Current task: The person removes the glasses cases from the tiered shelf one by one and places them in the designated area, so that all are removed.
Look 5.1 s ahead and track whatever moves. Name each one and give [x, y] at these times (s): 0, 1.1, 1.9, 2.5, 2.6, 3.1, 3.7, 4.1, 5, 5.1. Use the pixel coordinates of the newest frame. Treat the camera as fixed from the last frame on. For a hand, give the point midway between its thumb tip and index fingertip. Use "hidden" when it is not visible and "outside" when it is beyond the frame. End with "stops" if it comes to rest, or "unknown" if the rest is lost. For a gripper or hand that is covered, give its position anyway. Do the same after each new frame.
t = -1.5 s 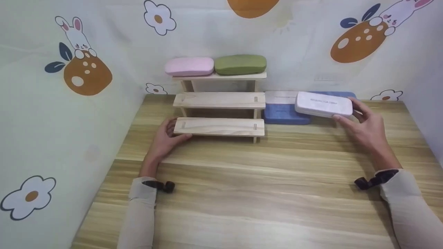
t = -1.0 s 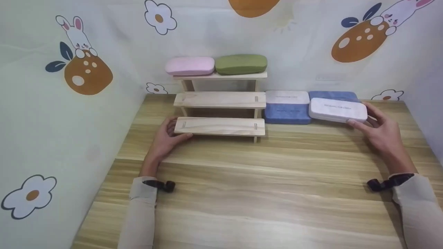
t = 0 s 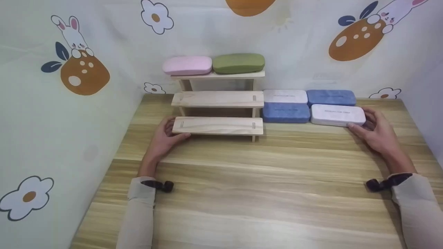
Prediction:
green glasses case: [238, 64] [238, 64] [238, 64] [238, 64] [238, 64] [238, 64] [238, 64] [239, 63] [255, 71] [258, 72]
right hand: [353, 117] [349, 109] [316, 99] [282, 93] [277, 91] [263, 75] [256, 63] [256, 62] [270, 75] [273, 77]

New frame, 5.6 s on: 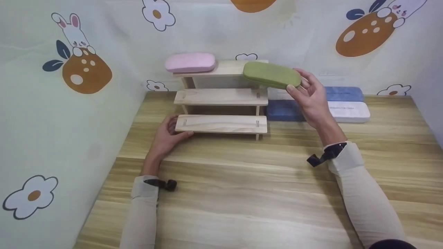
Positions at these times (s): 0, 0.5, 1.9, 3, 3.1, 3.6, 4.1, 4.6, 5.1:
green glasses case: [272, 75] [283, 86] [297, 117] [293, 128] stops
right hand: [288, 81] [300, 90] [315, 118] [306, 131] [306, 130] [308, 130] [308, 129] [303, 117] [272, 100]

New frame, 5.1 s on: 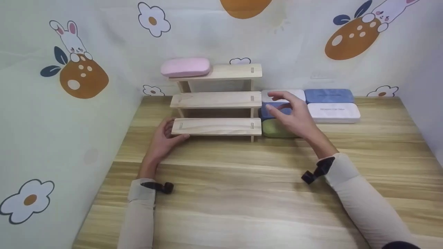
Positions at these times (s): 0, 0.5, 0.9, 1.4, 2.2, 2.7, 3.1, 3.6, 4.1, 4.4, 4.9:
pink glasses case: [186, 67] [186, 67] [186, 67] [186, 67] [186, 67] [187, 65] [187, 65] [188, 67] [194, 71] [200, 75] [216, 73]
right hand: [265, 103] [237, 84] [221, 76] [205, 74] [197, 74] [198, 72] [197, 74] [200, 69] [204, 76] [212, 79] [231, 82]

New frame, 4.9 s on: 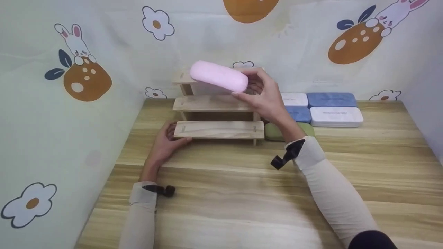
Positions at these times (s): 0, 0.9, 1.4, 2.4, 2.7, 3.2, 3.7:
pink glasses case: [219, 77] [268, 96] [290, 105] [332, 125] [338, 129] [345, 131] [343, 133]
right hand: [234, 85] [285, 101] [307, 108] [350, 127] [357, 131] [362, 133] [360, 135]

